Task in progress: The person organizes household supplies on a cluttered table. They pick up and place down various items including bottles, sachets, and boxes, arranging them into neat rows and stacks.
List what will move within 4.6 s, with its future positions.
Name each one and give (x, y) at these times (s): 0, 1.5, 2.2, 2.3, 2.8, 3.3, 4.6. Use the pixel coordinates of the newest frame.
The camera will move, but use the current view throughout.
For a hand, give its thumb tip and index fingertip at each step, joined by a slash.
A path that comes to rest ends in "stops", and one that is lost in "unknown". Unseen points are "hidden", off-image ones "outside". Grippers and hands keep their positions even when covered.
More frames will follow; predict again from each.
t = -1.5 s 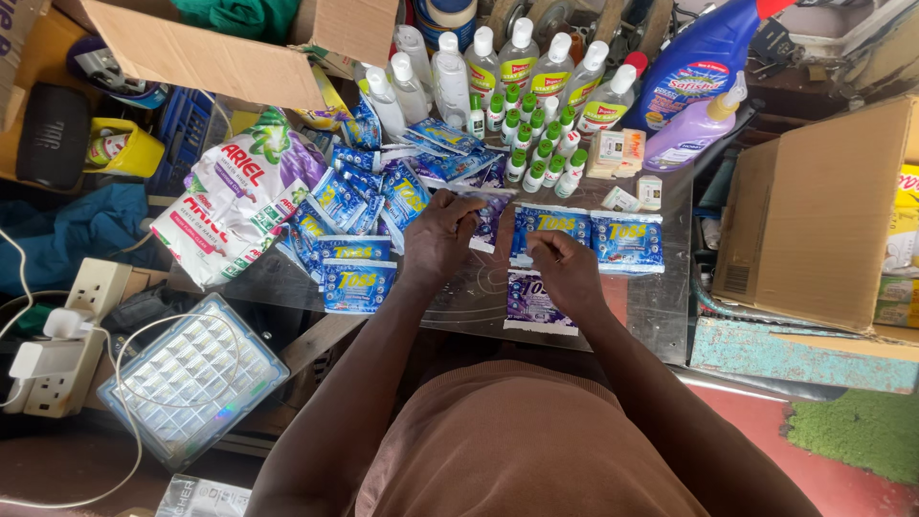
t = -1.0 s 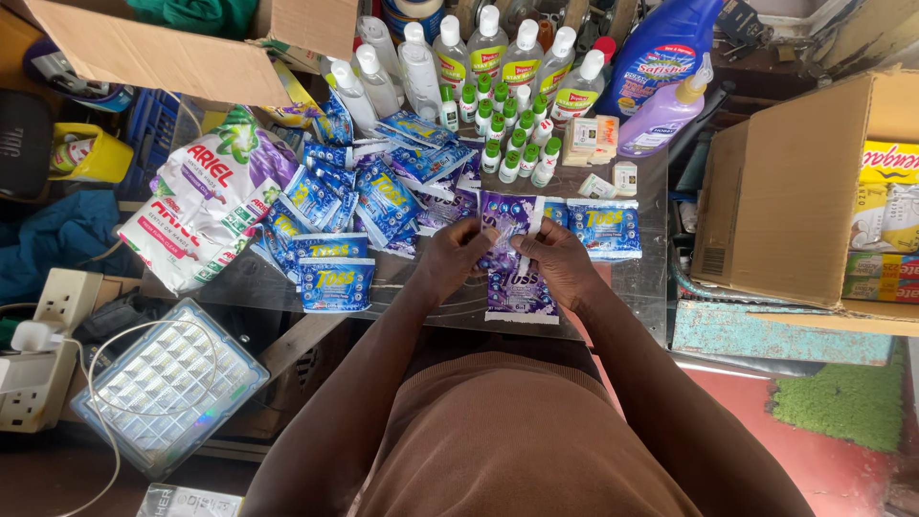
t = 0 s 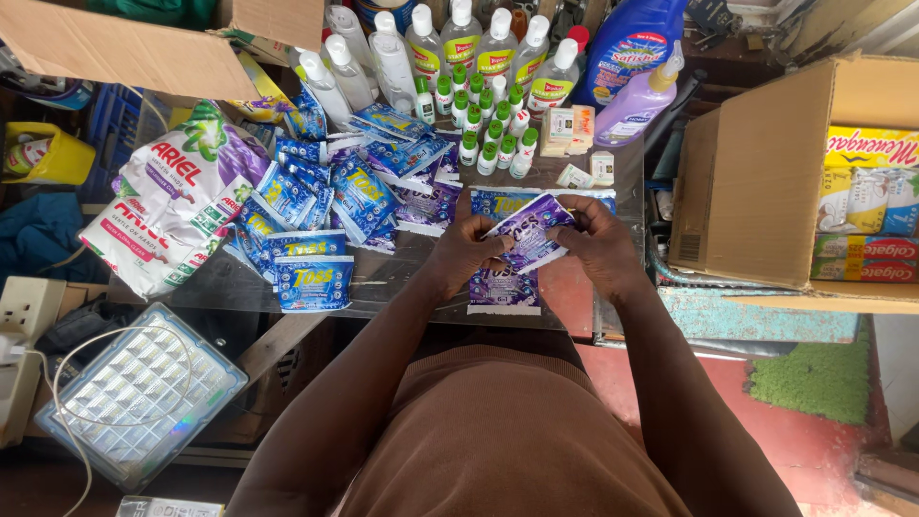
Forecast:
purple Toss detergent sachet: (531, 233) (590, 278) (576, 281) stops
purple Toss detergent sachet: (425, 208) (425, 208) (425, 208) (433, 208) (493, 248) (499, 245) (513, 264)
left hand: (511, 239)/(509, 237) (509, 297)/(517, 282) (422, 227)/(431, 216) (427, 224)/(432, 218) (459, 256)/(476, 250) (490, 239)/(495, 230) (489, 253)/(491, 255)
right hand: (555, 230)/(556, 212) (558, 273)/(582, 270) (493, 240)/(500, 236) (494, 243)/(500, 237) (505, 219)/(491, 228) (520, 227)/(512, 227) (533, 254)/(538, 251)

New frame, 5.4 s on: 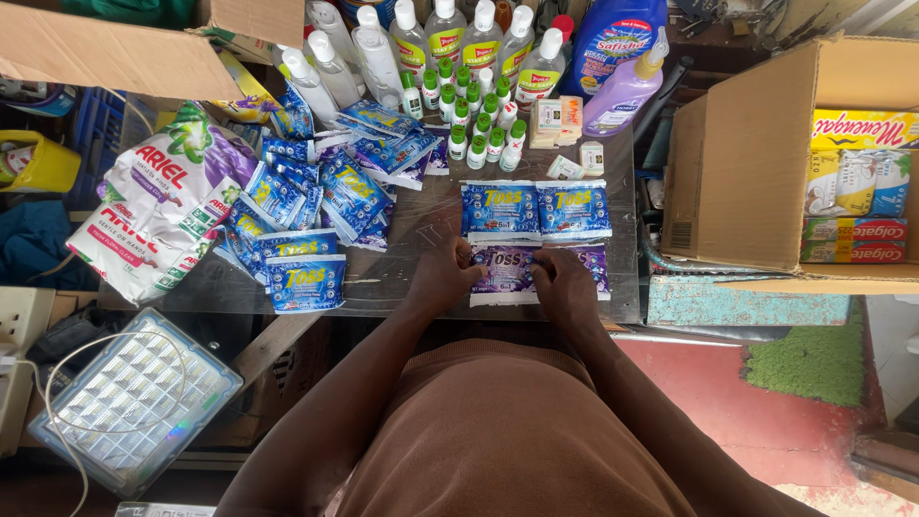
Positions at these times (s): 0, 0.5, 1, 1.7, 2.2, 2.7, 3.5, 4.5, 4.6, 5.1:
purple Toss detergent sachet: (432, 154) (432, 154) (431, 158) (508, 208) (509, 231) (509, 239) (528, 232) (580, 270) (574, 271) (571, 270)
blue Toss detergent sachet: (401, 149) (401, 149) (401, 149) (401, 149) (401, 149) (401, 149) (401, 149) (401, 149) (401, 149) (410, 167)
left hand: (484, 271)/(466, 252) (444, 243)/(435, 236) (413, 187)/(417, 177) (469, 225)/(479, 219) (488, 222)/(491, 215) (486, 225)/(482, 220) (504, 217)/(510, 234) (530, 291)/(534, 269) (527, 292)/(532, 272) (398, 188)/(408, 195)
right hand: (533, 268)/(537, 255) (526, 255)/(525, 246) (500, 244)/(499, 233) (571, 173)/(510, 198) (541, 220)/(540, 202) (523, 228)/(514, 231) (570, 210)/(556, 214) (596, 243)/(607, 247) (573, 256)/(583, 260) (541, 228)/(551, 230)

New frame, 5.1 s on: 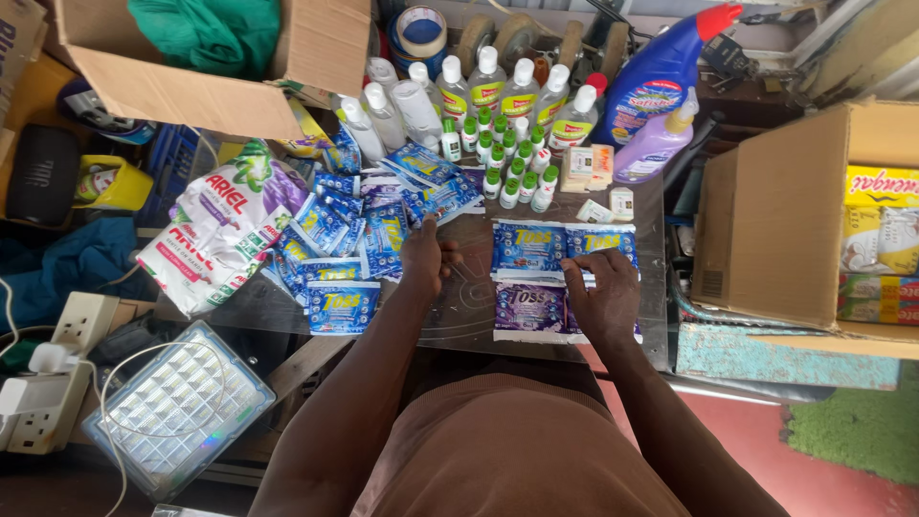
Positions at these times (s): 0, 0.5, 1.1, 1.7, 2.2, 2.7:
blue Toss detergent sachet: (442, 201) (477, 222) (522, 245) (529, 241) (518, 243) (518, 243)
left hand: (429, 219)/(437, 226) (447, 223)/(462, 228) (505, 239)/(509, 249) (508, 235)/(496, 231) (455, 219)/(448, 220) (429, 189)/(437, 195)
right hand: (566, 265)/(575, 268) (547, 241)/(536, 249) (553, 241)/(550, 238) (553, 234)/(569, 227) (551, 239)/(557, 236) (534, 239)/(540, 236)

